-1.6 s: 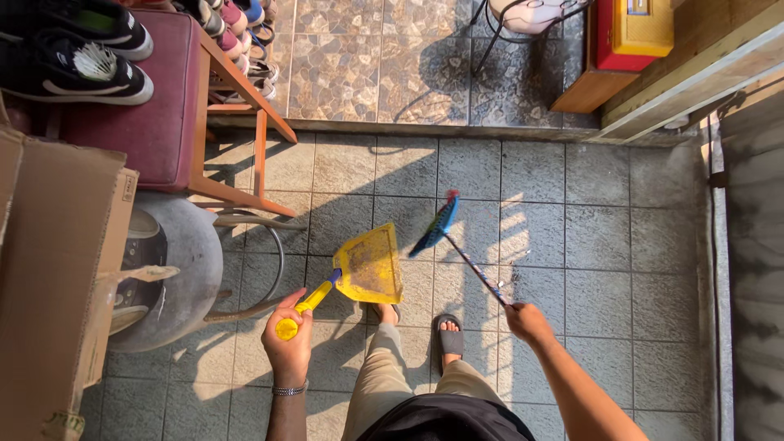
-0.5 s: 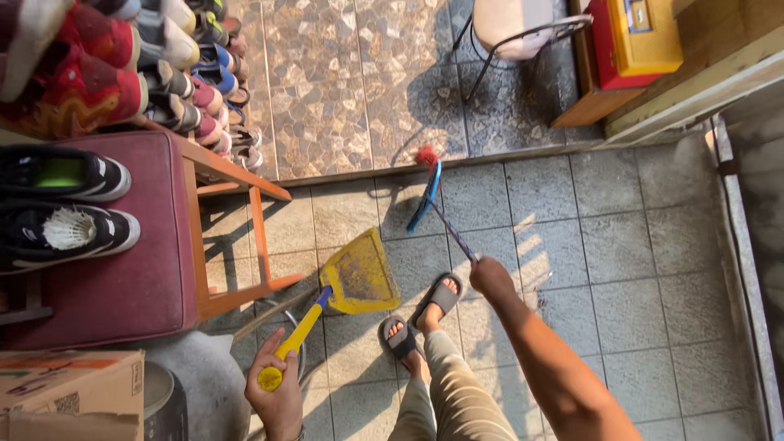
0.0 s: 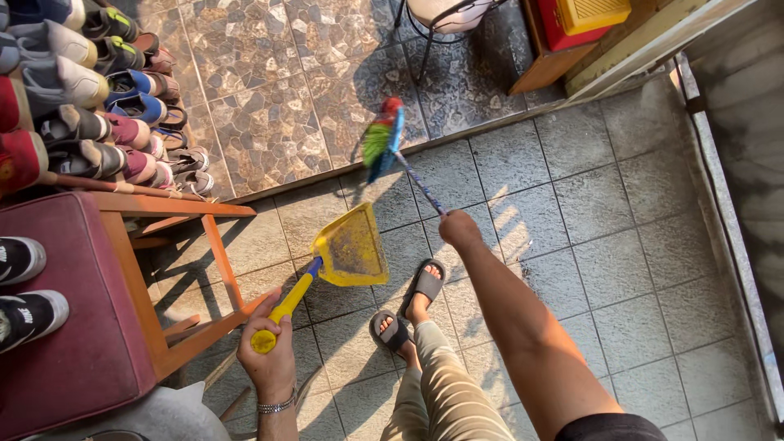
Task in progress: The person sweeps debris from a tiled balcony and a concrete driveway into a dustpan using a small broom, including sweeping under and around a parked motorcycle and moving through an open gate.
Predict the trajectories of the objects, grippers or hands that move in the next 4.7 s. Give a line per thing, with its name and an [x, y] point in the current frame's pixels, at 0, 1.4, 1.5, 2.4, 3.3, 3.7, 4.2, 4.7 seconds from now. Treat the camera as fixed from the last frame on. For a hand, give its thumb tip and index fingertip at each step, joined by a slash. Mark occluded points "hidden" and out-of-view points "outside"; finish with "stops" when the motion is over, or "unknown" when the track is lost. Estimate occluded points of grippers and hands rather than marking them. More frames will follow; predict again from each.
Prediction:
yellow long-handled dustpan: [345, 250] [385, 197] [383, 197] [501, 140] [364, 235] [431, 196] [476, 182] [480, 174]
small blue broom with multicolored bristles: [391, 147] [512, 147] [521, 118] [559, 115] [421, 192] [508, 189] [521, 169] [503, 190]
left hand: [287, 318]/[278, 332] [318, 257]/[309, 267] [318, 257]/[310, 266] [461, 160]/[456, 161] [274, 290]/[264, 295] [362, 238]/[351, 244] [408, 204]/[402, 211] [416, 189]/[410, 194]
right hand: [442, 217]/[448, 222] [541, 253]/[532, 265] [547, 230]/[539, 239] [569, 212]/[557, 219] [487, 253]/[488, 255] [538, 285]/[538, 289] [509, 260]/[506, 269] [494, 275]/[491, 283]

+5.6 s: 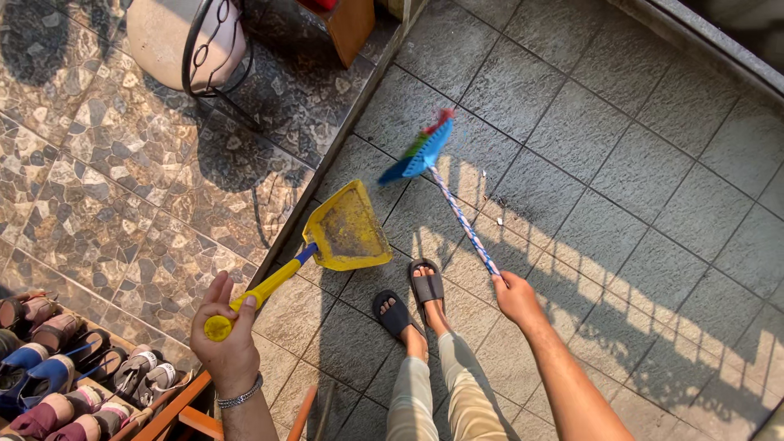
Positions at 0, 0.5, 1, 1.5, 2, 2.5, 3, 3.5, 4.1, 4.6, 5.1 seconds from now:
yellow long-handled dustpan: [343, 233] [360, 230] [373, 201] [422, 181] [479, 175] [483, 187] [501, 177] [500, 183] [452, 185] [436, 194] [418, 203]
small blue broom with multicolored bristles: [429, 162] [486, 216] [407, 94] [537, 160] [572, 168] [544, 221] [564, 239] [490, 196] [487, 197] [527, 198] [429, 197]
left hand: [248, 300]/[237, 310] [279, 295]/[272, 310] [297, 279]/[290, 293] [361, 237]/[356, 245] [419, 202]/[414, 208] [448, 200]/[445, 204] [482, 183]/[479, 184] [477, 173]/[475, 174] [428, 180]/[426, 180] [400, 201]/[396, 204] [386, 201]/[381, 205]
right hand: [495, 277]/[497, 276] [534, 313]/[536, 320] [468, 175]/[471, 180] [548, 248]/[538, 258] [604, 310]/[609, 307] [608, 318]/[606, 312] [584, 343]/[587, 336] [547, 333]/[547, 316] [528, 297]/[532, 284] [573, 331]/[579, 313] [507, 311]/[506, 295]

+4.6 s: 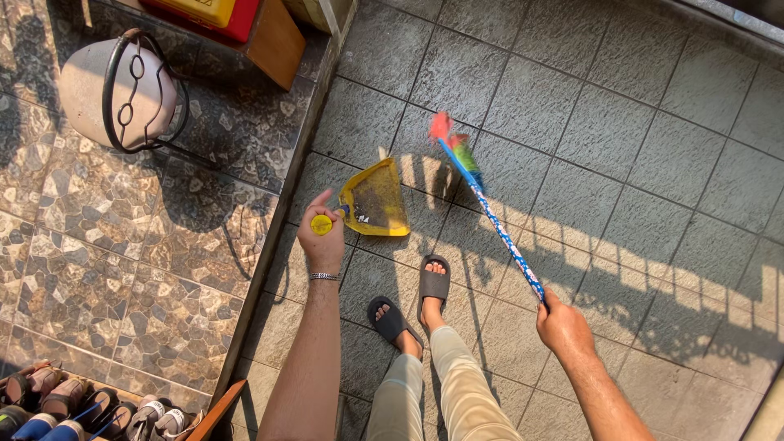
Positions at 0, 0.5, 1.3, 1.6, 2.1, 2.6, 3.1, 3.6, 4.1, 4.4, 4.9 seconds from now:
yellow long-handled dustpan: [371, 201] [358, 212] [331, 228] [313, 248] [277, 362] [399, 177] [526, 85] outside outside outside outside
small blue broom with multicolored bristles: [473, 184] [377, 202] [355, 213] [359, 195] [337, 274] outside outside outside outside outside outside
left hand: [337, 214]/[332, 219] [327, 216]/[322, 222] [298, 246]/[293, 252] [235, 336]/[224, 348] outside [318, 299]/[310, 307] [378, 95]/[369, 99] outside outside outside outside
right hand: [538, 306]/[543, 287] [471, 299]/[470, 283] [460, 290]/[458, 275] [496, 288]/[501, 272] [440, 252]/[442, 247] outside outside outside outside outside outside

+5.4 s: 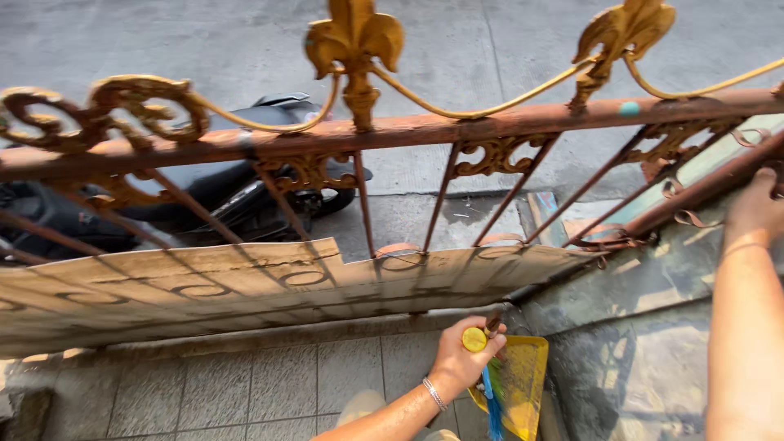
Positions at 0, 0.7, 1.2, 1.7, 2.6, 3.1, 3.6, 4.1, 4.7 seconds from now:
yellow long-handled dustpan: [517, 382] [522, 341] [458, 355] [375, 399] [282, 335] [232, 257] [228, 228] [238, 246] [171, 322]
small blue broom with multicolored bristles: [490, 392] [489, 350] [427, 357] [349, 395] [270, 318] [213, 257] [204, 241] [225, 259] [263, 270]
rusty metal sliding gate with panel: [318, 227] [440, 218] [397, 233] [283, 246] [20, 297] outside outside stops
left hand: [500, 339]/[492, 327] [528, 316]/[526, 309] [477, 333]/[481, 327] [411, 372]/[414, 364] [295, 316]/[298, 308] [225, 260]/[224, 253] [226, 261]/[216, 248] [255, 276]/[243, 268] [145, 377]/[138, 386]
right hand: [774, 175]/[781, 173] outside/[754, 194] [641, 187]/[616, 215] [408, 210]/[409, 239] outside/[26, 273] outside [189, 222]/[199, 242] [250, 262]/[260, 267] [347, 269]/[350, 274]

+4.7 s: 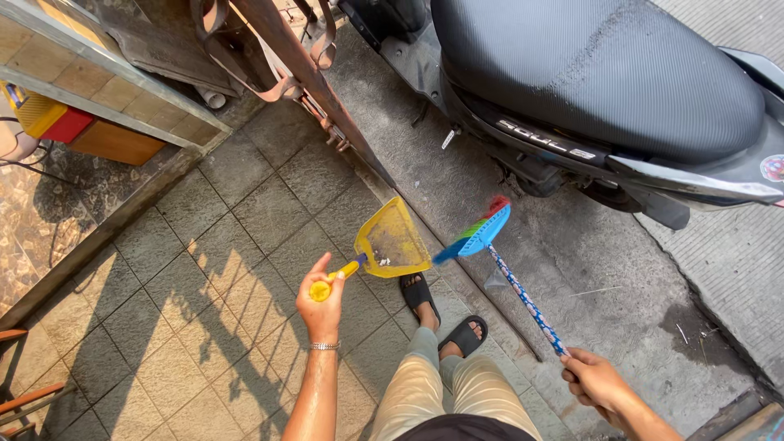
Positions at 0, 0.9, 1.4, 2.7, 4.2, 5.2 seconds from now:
yellow long-handled dustpan: [390, 243] [394, 239] [401, 230] [392, 226] [474, 265] [460, 284]
small blue broom with multicolored bristles: [485, 240] [458, 198] [451, 172] [429, 189] [502, 224] [514, 266]
left hand: [339, 275]/[330, 280] [331, 295]/[328, 301] [343, 300]/[337, 305] [346, 295]/[337, 302] [404, 295]/[397, 300] [394, 304]/[386, 309]
right hand: [564, 359]/[556, 356] [477, 281]/[479, 279] [464, 248]/[466, 248] [487, 238]/[487, 235] [523, 318]/[522, 311] [513, 349]/[515, 345]

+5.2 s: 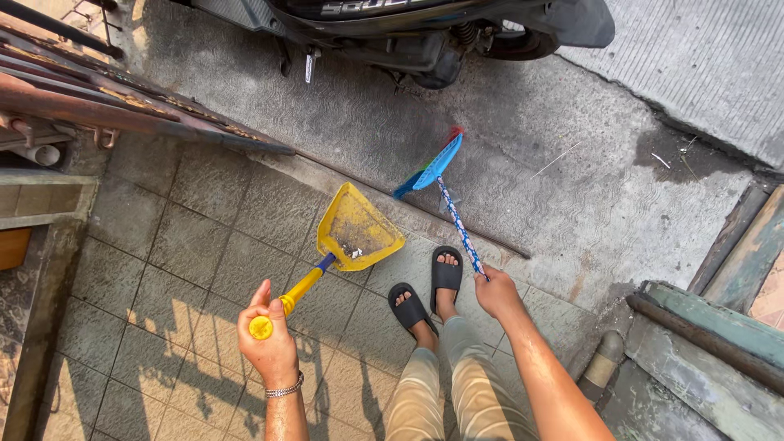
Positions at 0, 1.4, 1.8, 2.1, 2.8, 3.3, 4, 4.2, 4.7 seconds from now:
yellow long-handled dustpan: [355, 230] [385, 224] [371, 228] [349, 232] [342, 254] [335, 273] [363, 306] [376, 315] [402, 306]
small blue broom with multicolored bristles: [437, 173] [468, 190] [460, 194] [438, 188] [370, 166] [407, 203] [419, 220] [492, 244] [440, 217]
left hand: [277, 298]/[269, 308] [266, 249]/[246, 257] [227, 285]/[206, 297] [198, 325]/[175, 340] [245, 391]/[231, 410] [276, 414]/[264, 436] outside [320, 438]/outside [335, 423]/outside
right hand: [473, 264]/[475, 258] [519, 306]/[520, 294] [508, 276]/[508, 272] [532, 280]/[531, 263] [487, 227]/[481, 208] [512, 232]/[509, 226] [533, 246]/[525, 238] [622, 282]/[611, 265] [553, 264]/[545, 247]

